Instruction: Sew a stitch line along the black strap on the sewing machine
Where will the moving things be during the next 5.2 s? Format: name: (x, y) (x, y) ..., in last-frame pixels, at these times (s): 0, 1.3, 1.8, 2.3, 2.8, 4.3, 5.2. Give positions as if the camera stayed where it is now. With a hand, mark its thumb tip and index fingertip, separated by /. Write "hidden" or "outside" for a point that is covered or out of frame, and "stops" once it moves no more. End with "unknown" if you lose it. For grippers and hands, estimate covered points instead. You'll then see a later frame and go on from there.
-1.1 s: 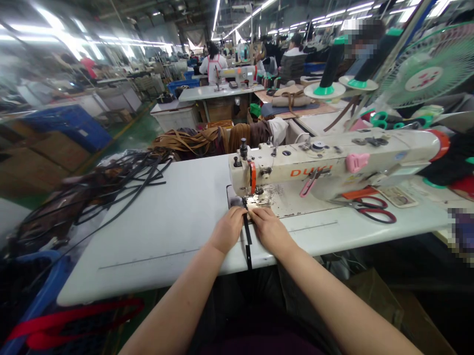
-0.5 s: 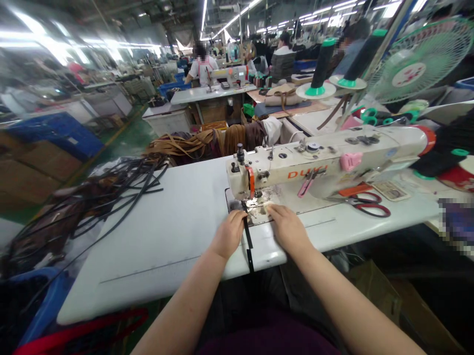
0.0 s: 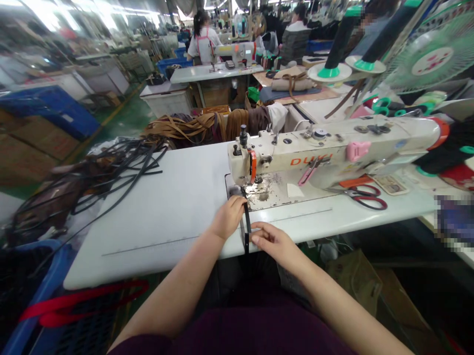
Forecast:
black strap: (248, 223) (256, 231) (259, 236) (258, 237) (257, 236) (256, 229) (255, 230)
right hand: (253, 234)/(250, 228) (255, 260)/(270, 268) (266, 275)/(264, 289) (264, 272)/(263, 288) (263, 271)/(263, 288) (258, 256)/(258, 270) (259, 257)/(259, 273)

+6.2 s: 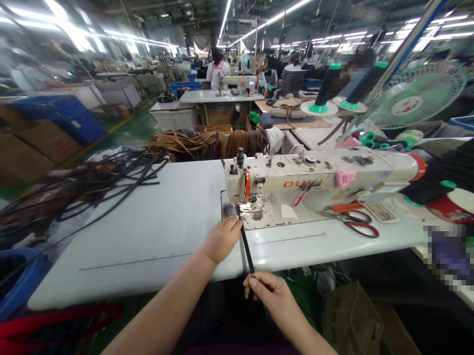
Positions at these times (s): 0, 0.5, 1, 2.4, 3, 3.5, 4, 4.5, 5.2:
right hand: (248, 276)/(244, 288) (248, 280)/(246, 297) (249, 281)/(247, 297) unknown

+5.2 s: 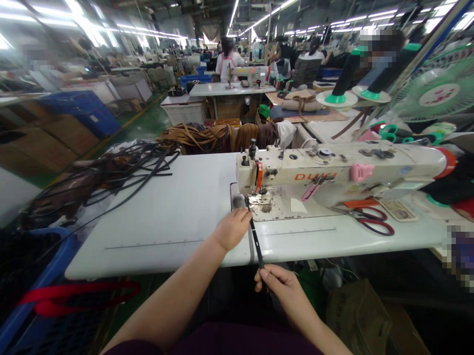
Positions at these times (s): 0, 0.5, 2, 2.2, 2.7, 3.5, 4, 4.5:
right hand: (259, 267)/(256, 283) (259, 267)/(256, 283) (259, 266)/(255, 278) (259, 266)/(255, 280) (259, 267)/(256, 282) (259, 269)/(260, 288) (259, 264)/(253, 272) (261, 265)/(256, 281)

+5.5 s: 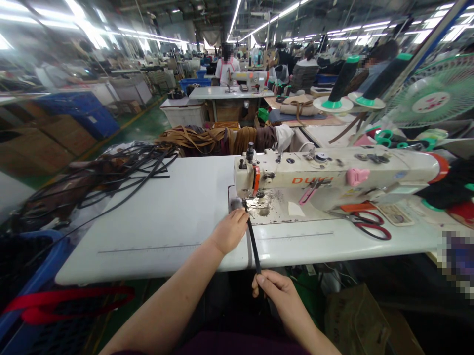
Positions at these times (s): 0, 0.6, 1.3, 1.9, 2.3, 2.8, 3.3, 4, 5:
right hand: (255, 272)/(253, 291) (253, 272)/(250, 277) (256, 271)/(252, 285) (255, 271)/(253, 290) (256, 273)/(255, 292) (253, 277)/(252, 284) (256, 271)/(251, 286) (255, 272)/(252, 288) (253, 276)/(256, 284)

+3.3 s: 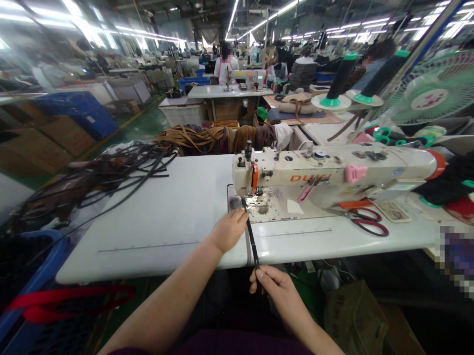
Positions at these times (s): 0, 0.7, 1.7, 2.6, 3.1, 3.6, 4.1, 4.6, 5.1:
right hand: (255, 268)/(250, 282) (254, 269)/(251, 285) (252, 273)/(255, 280) (255, 280)/(255, 281) (256, 272)/(254, 302) (251, 279)/(253, 307) (254, 271)/(251, 279) (256, 270)/(253, 285) (254, 271)/(252, 287)

